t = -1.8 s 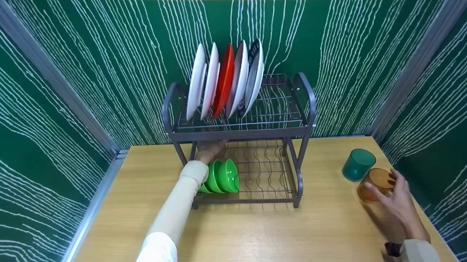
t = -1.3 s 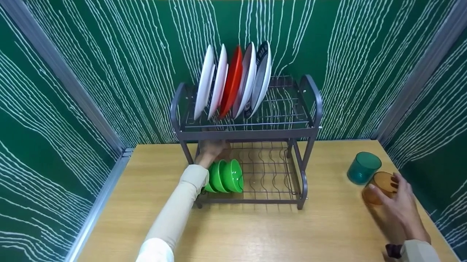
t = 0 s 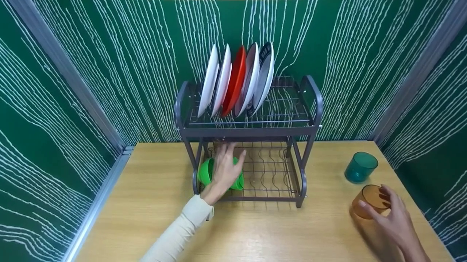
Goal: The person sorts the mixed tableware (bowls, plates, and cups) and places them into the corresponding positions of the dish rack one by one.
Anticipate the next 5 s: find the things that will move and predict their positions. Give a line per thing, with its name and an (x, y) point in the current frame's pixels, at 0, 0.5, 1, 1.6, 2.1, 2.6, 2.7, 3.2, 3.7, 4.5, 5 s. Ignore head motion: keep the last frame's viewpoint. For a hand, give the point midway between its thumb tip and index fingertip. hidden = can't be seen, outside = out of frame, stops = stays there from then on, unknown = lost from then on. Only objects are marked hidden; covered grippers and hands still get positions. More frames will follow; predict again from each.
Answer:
amber translucent cup: (370, 202) (365, 207) (359, 211) (348, 217) (332, 220) (317, 221) (314, 222) (305, 224) (303, 225) (297, 221) (295, 217)
left hand: (251, 146) (265, 162) (272, 175) (287, 193) (304, 212) (313, 222) (313, 223) (315, 226) (310, 224) (305, 213) (309, 211)
right hand: (381, 191) (374, 196) (367, 200) (357, 207) (341, 209) (326, 211) (324, 212) (317, 215) (326, 216) (316, 227) (307, 225)

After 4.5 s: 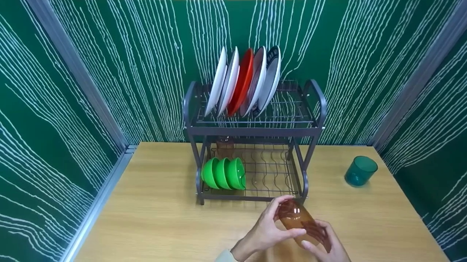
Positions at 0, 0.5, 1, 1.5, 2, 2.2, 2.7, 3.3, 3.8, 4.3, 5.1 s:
amber translucent cup: (298, 221) (296, 217) (293, 212) (282, 200) (271, 184) (268, 177) (259, 159) (256, 150) (256, 146) stops
left hand: (307, 212) (310, 210) (309, 205) (298, 191) (286, 177) (282, 171) (272, 154) (266, 142) (267, 142) (268, 134) (262, 134)
right hand: (316, 227) (307, 225) (307, 223) (310, 224) (317, 228) (320, 227) (338, 217) (355, 205) (367, 198) (373, 189) (376, 184)

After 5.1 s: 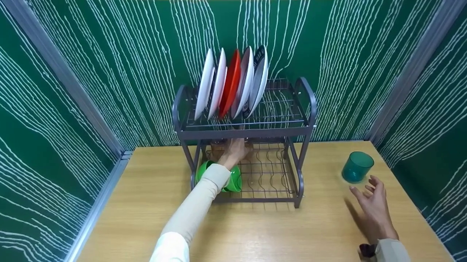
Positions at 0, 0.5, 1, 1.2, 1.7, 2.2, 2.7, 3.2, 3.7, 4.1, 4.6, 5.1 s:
teal translucent cup: (358, 167) (358, 167) (358, 167) (358, 167) (358, 167) (358, 167) (356, 166) (357, 168) (355, 174) (352, 180) (346, 195) (333, 207)
left hand: (256, 134) (255, 136) (257, 140) (257, 139) (258, 139) (261, 136) (268, 137) (274, 153) (280, 176) (284, 193) (291, 209) (298, 218)
right hand: (373, 179) (374, 177) (374, 172) (374, 171) (375, 164) (374, 158) (370, 155) (370, 157) (368, 162) (363, 169) (354, 184) (341, 196)

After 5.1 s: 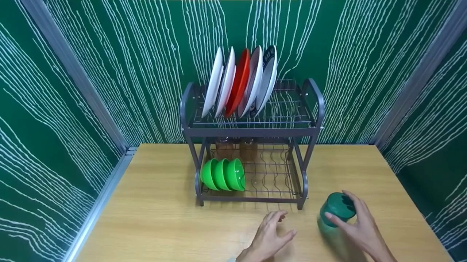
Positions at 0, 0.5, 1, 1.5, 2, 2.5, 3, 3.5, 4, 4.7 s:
teal translucent cup: (337, 210) (326, 218) (312, 226) (306, 232) (305, 234) (301, 236) (299, 233) (296, 234) (297, 235) (286, 210)
left hand: (301, 219) (310, 225) (315, 227) (316, 230) (316, 232) (311, 230) (306, 224) (305, 223) (309, 226) (299, 203)
right hand: (345, 198) (333, 207) (318, 217) (312, 222) (321, 222) (320, 224) (320, 228) (314, 236) (306, 238) (305, 230)

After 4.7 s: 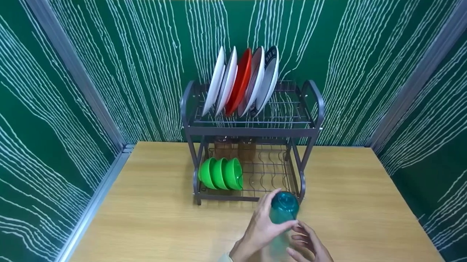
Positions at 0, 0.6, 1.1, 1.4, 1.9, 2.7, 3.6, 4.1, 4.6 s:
teal translucent cup: (284, 209) (273, 183) (271, 163) (271, 156) (272, 150) (275, 147) stops
left hand: (298, 202) (287, 177) (282, 157) (281, 150) (282, 144) (283, 141) stops
right hand: (302, 230) (307, 232) (314, 233) (316, 237) (320, 246) (324, 258) outside (328, 261) unknown

